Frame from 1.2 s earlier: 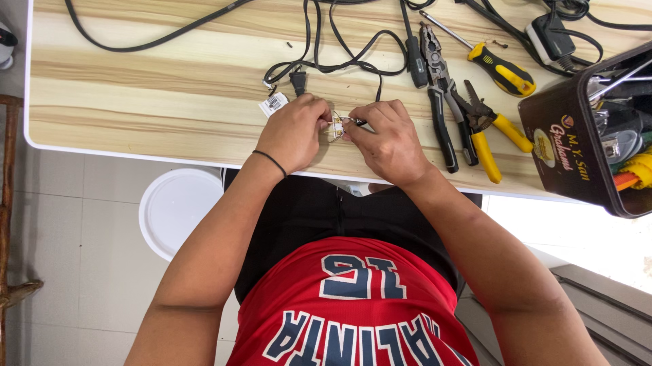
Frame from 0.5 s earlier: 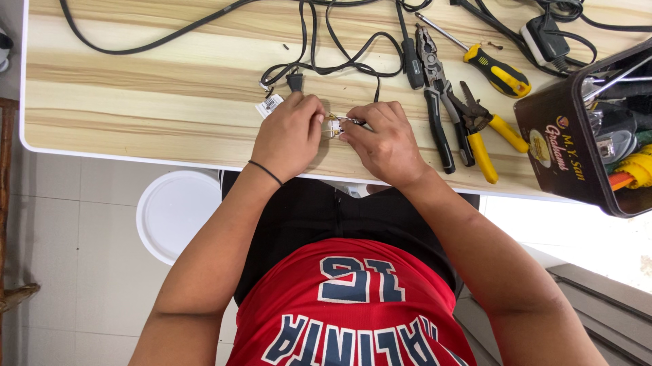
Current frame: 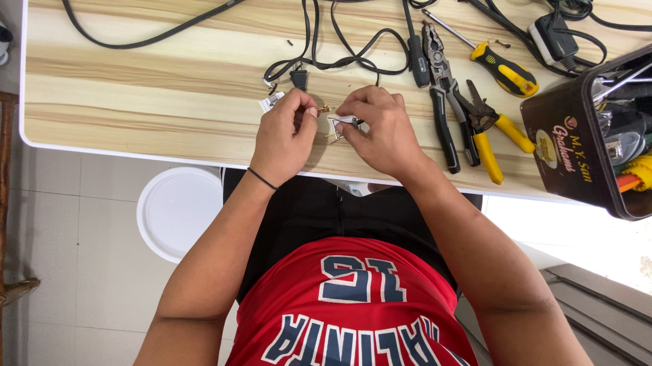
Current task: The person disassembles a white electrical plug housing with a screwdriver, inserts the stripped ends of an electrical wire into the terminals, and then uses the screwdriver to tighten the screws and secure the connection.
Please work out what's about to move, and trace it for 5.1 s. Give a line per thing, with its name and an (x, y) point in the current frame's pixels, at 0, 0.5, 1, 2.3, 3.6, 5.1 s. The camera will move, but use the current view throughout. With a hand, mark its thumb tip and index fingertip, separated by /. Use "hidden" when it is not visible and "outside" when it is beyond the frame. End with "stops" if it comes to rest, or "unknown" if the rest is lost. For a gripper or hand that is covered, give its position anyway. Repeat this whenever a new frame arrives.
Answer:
white plug body with metal prongs: (337, 127) (339, 121) (337, 122) (340, 121) (343, 120) (374, 117)
black electrical wire: (378, 78) (376, 72) (380, 73) (382, 71) (384, 65) (394, 66)
left hand: (315, 107)/(314, 111) (314, 102)/(320, 105) (318, 102)/(318, 103) (320, 113)/(321, 107) (330, 111)/(330, 103) (321, 108)/(324, 99)
right hand: (341, 126)/(341, 114) (344, 113)/(344, 110) (344, 113)/(344, 111) (345, 112)/(347, 111) (351, 113)/(350, 108) (355, 106)/(354, 105)

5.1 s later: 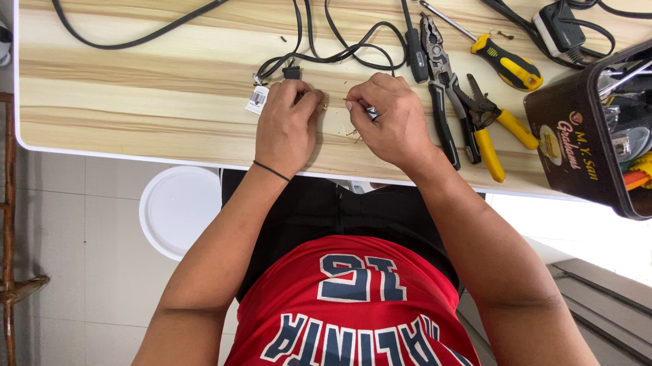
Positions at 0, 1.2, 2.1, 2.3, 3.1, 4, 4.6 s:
white plug body with metal prongs: (371, 114) (378, 109) (382, 106) (384, 106) (383, 111) (381, 120) (379, 125)
small brass terminal: (324, 106) (346, 103) (351, 103) (351, 103) (353, 103) hidden hidden
left hand: (318, 106)/(321, 96) (344, 104)/(342, 95) (348, 106)/(343, 97) (345, 105)/(346, 97) (349, 108)/(345, 100) (339, 104)/(337, 105) (345, 113)/(339, 118)

